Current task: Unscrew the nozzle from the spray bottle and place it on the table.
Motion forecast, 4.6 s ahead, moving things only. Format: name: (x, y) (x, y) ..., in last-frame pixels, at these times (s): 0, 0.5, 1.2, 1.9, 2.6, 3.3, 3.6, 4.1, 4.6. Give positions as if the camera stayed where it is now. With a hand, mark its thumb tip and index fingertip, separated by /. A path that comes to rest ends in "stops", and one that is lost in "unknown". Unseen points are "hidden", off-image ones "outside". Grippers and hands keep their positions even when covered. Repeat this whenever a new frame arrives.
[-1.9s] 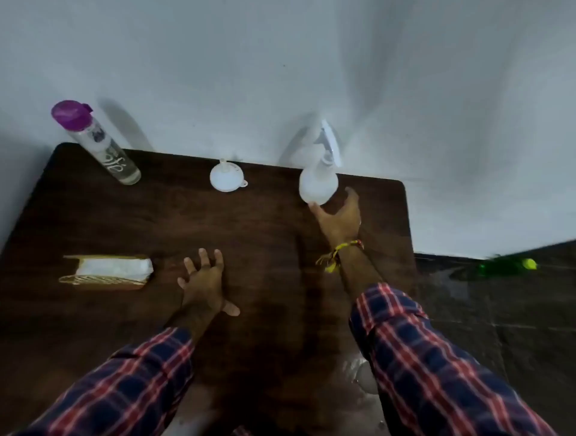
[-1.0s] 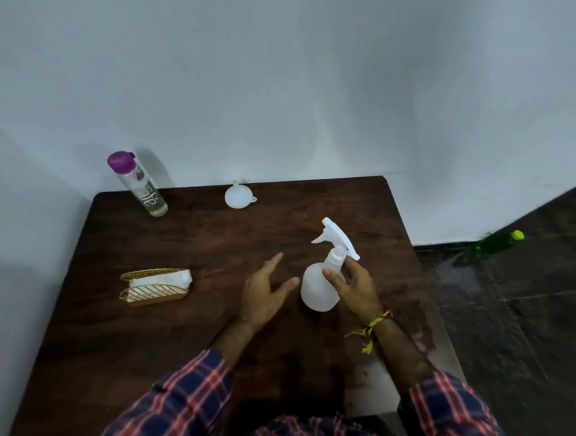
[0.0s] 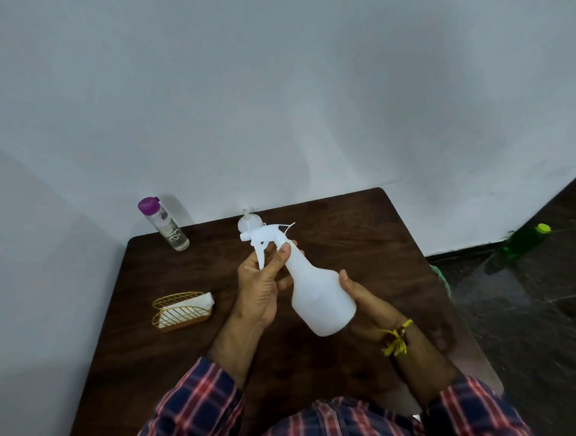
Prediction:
white plastic spray bottle body: (320, 295) (318, 296) (309, 302) (310, 303) (312, 286) (326, 294) (344, 301) (354, 306) (326, 305)
white trigger spray nozzle with tube: (267, 236) (260, 250) (254, 248) (273, 242) (270, 245) (247, 229) (215, 217) (194, 248) (232, 302)
left hand: (290, 251)/(288, 240) (285, 257)/(280, 252) (279, 259)/(273, 249) (299, 261)/(289, 247) (300, 251)/(283, 241) (277, 238)/(262, 229) (247, 219)/(237, 217) (221, 241)/(212, 243) (252, 308)/(242, 312)
right hand: (335, 271)/(309, 278) (328, 279)/(316, 278) (315, 294)/(312, 280) (309, 314)/(311, 273) (297, 313)/(322, 260) (313, 321)/(326, 272) (331, 323)/(344, 281) (338, 323)/(354, 285) (311, 323)/(327, 285)

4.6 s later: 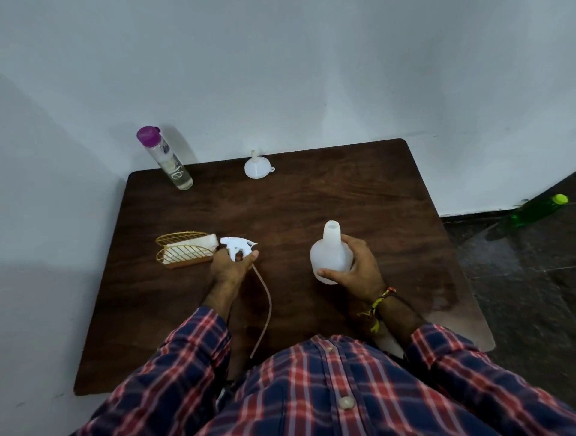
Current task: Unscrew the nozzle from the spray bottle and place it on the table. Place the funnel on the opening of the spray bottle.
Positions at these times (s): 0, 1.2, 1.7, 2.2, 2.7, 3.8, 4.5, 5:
white trigger spray nozzle with tube: (238, 245) (223, 270) stops
slim clear printed bottle: (171, 166) (171, 166) (171, 166) (171, 166) (171, 166) (244, 240) (257, 268) (256, 269)
purple bottle cap: (148, 136) (148, 136) (148, 136) (148, 136) (148, 136) (224, 213) (243, 246) (243, 247)
left hand: (258, 253)/(247, 256) (215, 277)/(188, 278) (205, 290)/(173, 278) (211, 287)/(174, 279) (211, 285)/(174, 278) (210, 287)/(171, 280) (206, 276)/(173, 279) (212, 272)/(172, 279)
right hand: (318, 272)/(337, 237) (300, 249)/(315, 238) (261, 247)/(264, 246) (199, 210)/(206, 203) (157, 168)/(177, 155) (224, 241)/(240, 224) (257, 262)/(255, 241) (239, 168)/(249, 156)

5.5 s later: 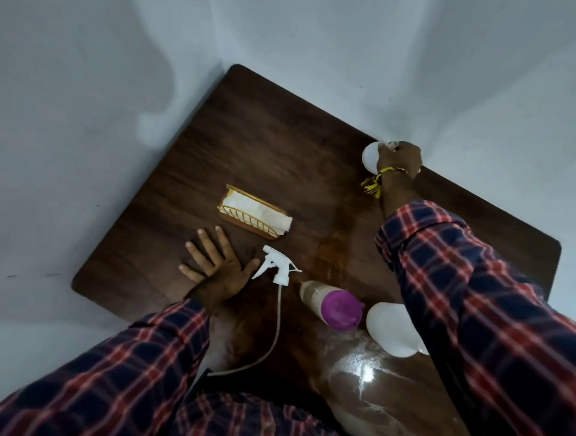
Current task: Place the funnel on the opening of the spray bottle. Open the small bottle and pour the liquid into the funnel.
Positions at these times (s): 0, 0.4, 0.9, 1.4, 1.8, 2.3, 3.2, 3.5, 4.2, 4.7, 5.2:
small white funnel: (373, 156) (401, 160) (456, 256) (487, 331) (478, 343) (438, 333) (460, 358) stops
slim clear printed bottle: (314, 296) (314, 296) (314, 296) (314, 296) (314, 296) (314, 296) (320, 299) (318, 298) (335, 310) (336, 298) (336, 306)
purple bottle cap: (342, 310) (342, 310) (342, 310) (342, 310) (342, 310) (342, 310) (346, 311) (353, 327) (363, 338) (368, 340) (367, 354)
left hand: (261, 255)/(217, 229) (263, 256)/(216, 230) (266, 272)/(256, 245) (436, 421)/(437, 358) (417, 362)/(419, 322) (415, 356)/(415, 322) (360, 337)/(371, 294) (361, 347)/(377, 302) (385, 349)/(376, 323) (396, 315)/(357, 300) (389, 350)/(381, 317)
right hand: (381, 135)/(386, 130) (426, 151)/(420, 154) (547, 274)/(469, 259) (530, 369)/(488, 357) (495, 373)/(471, 366) (455, 344)/(460, 341) (320, 352)/(352, 304) (324, 335)/(349, 297) (329, 341)/(366, 308) (331, 334)/(364, 320) (326, 340)/(362, 317)

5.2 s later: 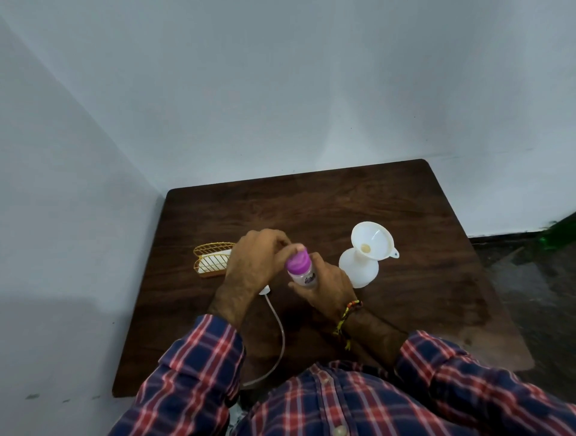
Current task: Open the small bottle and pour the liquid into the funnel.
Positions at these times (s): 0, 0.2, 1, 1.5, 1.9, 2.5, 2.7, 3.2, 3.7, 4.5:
slim clear printed bottle: (306, 278) (308, 280) (312, 288) (336, 296) (379, 303) (423, 266) (424, 253) (410, 242) (419, 242) (421, 238)
purple bottle cap: (298, 261) (299, 262) (302, 262) (292, 269) (310, 286) hidden hidden hidden hidden (304, 286)
left hand: (302, 247)/(293, 238) (302, 275)/(306, 245) (314, 280)/(309, 244) (309, 279)/(295, 259) (326, 298)/(310, 278) (393, 265)/(367, 209) (396, 263)/(372, 212) (396, 256)/(369, 217) stops
right hand: (289, 283)/(303, 258) (289, 286)/(302, 260) (298, 299)/(302, 267) (322, 307)/(334, 277) (363, 311)/(380, 285) (407, 275)/(429, 255) (409, 262)/(438, 240) (411, 256)/(417, 221) (422, 258)/(415, 221) (428, 253)/(414, 217)

